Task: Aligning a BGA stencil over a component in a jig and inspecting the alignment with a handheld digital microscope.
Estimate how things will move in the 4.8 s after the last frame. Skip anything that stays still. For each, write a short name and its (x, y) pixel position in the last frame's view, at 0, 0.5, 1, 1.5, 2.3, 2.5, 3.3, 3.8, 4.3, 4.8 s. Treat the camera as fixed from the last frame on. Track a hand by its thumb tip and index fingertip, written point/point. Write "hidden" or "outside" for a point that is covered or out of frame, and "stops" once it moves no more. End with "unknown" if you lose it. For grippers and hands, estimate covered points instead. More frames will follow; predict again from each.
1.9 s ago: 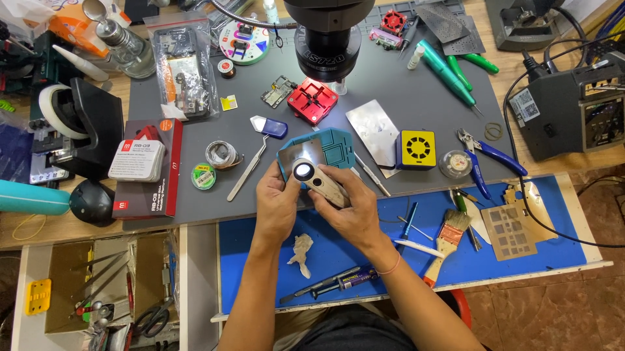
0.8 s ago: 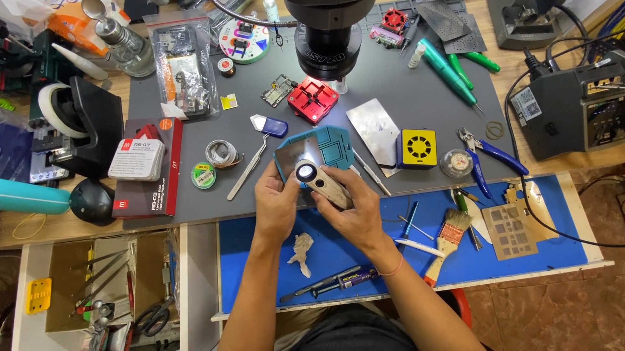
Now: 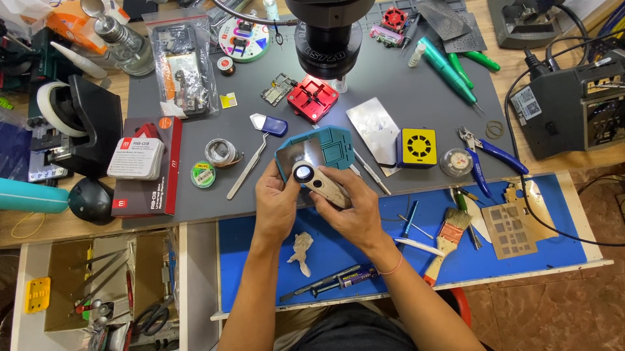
square metal BGA stencil: (302, 157) (300, 159) (302, 159) (303, 160) (302, 162) (302, 164) (304, 163) (323, 146) (353, 132) (357, 135)
white handheld magnifier with light: (322, 186) (396, 154) (478, 116) (460, 134) stops
left hand: (304, 170)/(300, 152) (300, 170)/(294, 149) (299, 171)/(297, 149) (302, 170)/(295, 146) (302, 167)/(298, 150) (301, 167)/(299, 148) (305, 171)/(299, 150) (278, 163)/(295, 144) (302, 165)/(295, 147) (300, 158)/(289, 143)
right hand: (314, 193)/(321, 168) (381, 161)/(403, 142) (476, 114)/(482, 111) (430, 123)/(437, 111) (318, 160)/(321, 145) (318, 158)/(322, 145) (321, 154)/(324, 146) (343, 138)/(344, 133) (377, 129)/(377, 122) (378, 134)/(379, 126)

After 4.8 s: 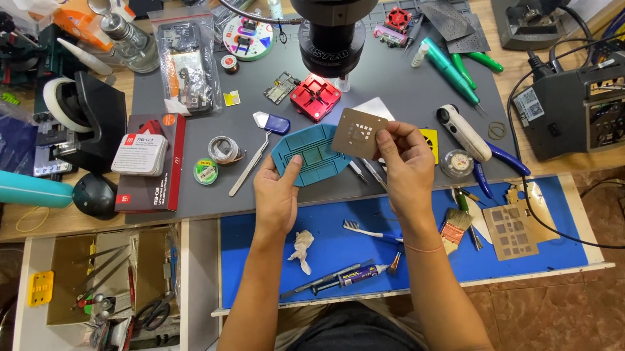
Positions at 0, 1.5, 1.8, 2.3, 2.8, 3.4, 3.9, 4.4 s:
square metal BGA stencil: (359, 134) (323, 164) (308, 166) stops
left hand: (302, 156)/(292, 141) (290, 163)/(295, 142) (279, 161)/(294, 142) stops
right hand: (380, 133)/(381, 125) (339, 153)/(341, 145) (322, 154)/(322, 152) (322, 155)/(323, 155) (321, 154)/(320, 153) stops

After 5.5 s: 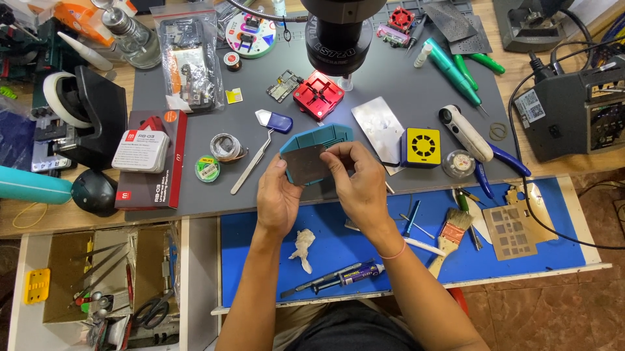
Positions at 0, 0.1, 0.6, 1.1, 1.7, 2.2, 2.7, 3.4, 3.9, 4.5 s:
left hand: (282, 164)/(296, 141) (282, 163)/(297, 140) (282, 163)/(297, 141) (283, 164)/(297, 143) (303, 169)/(300, 144) stops

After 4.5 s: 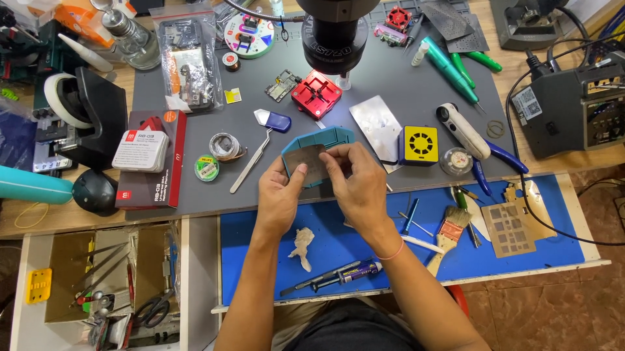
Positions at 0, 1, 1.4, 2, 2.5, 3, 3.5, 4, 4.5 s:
teal octagonal reballing jig: (318, 155) (319, 155) (319, 156) (319, 159) (319, 158) (317, 157) (297, 134) (297, 144) (298, 145)
square metal BGA stencil: (307, 165) (308, 165) (307, 166) (307, 165) (307, 166) (305, 163) (291, 150) (302, 161) (305, 160)
left hand: (304, 164)/(303, 147) (304, 168)/(303, 147) (305, 167)/(304, 148) (303, 167)/(305, 148) (303, 168)/(305, 150) (302, 166)/(302, 146) (288, 158)/(280, 137) (298, 159)/(296, 145) (300, 158)/(297, 145)
right hand: (322, 155)/(328, 156) (322, 157)/(328, 159) (322, 159)/(329, 160) (309, 166)/(350, 113) (316, 161)/(337, 117) (323, 160)/(337, 128) (311, 161)/(335, 129) (320, 155)/(327, 118) (316, 153)/(326, 118)

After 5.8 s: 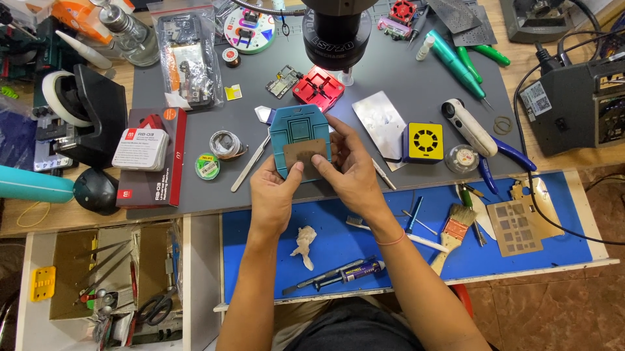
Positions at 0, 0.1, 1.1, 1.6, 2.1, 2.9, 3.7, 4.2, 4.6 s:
right hand: (312, 158)/(327, 116) (314, 158)/(327, 117) (324, 156)/(325, 142) (315, 157)/(325, 144) (309, 151)/(323, 149) (308, 154)/(324, 151) stops

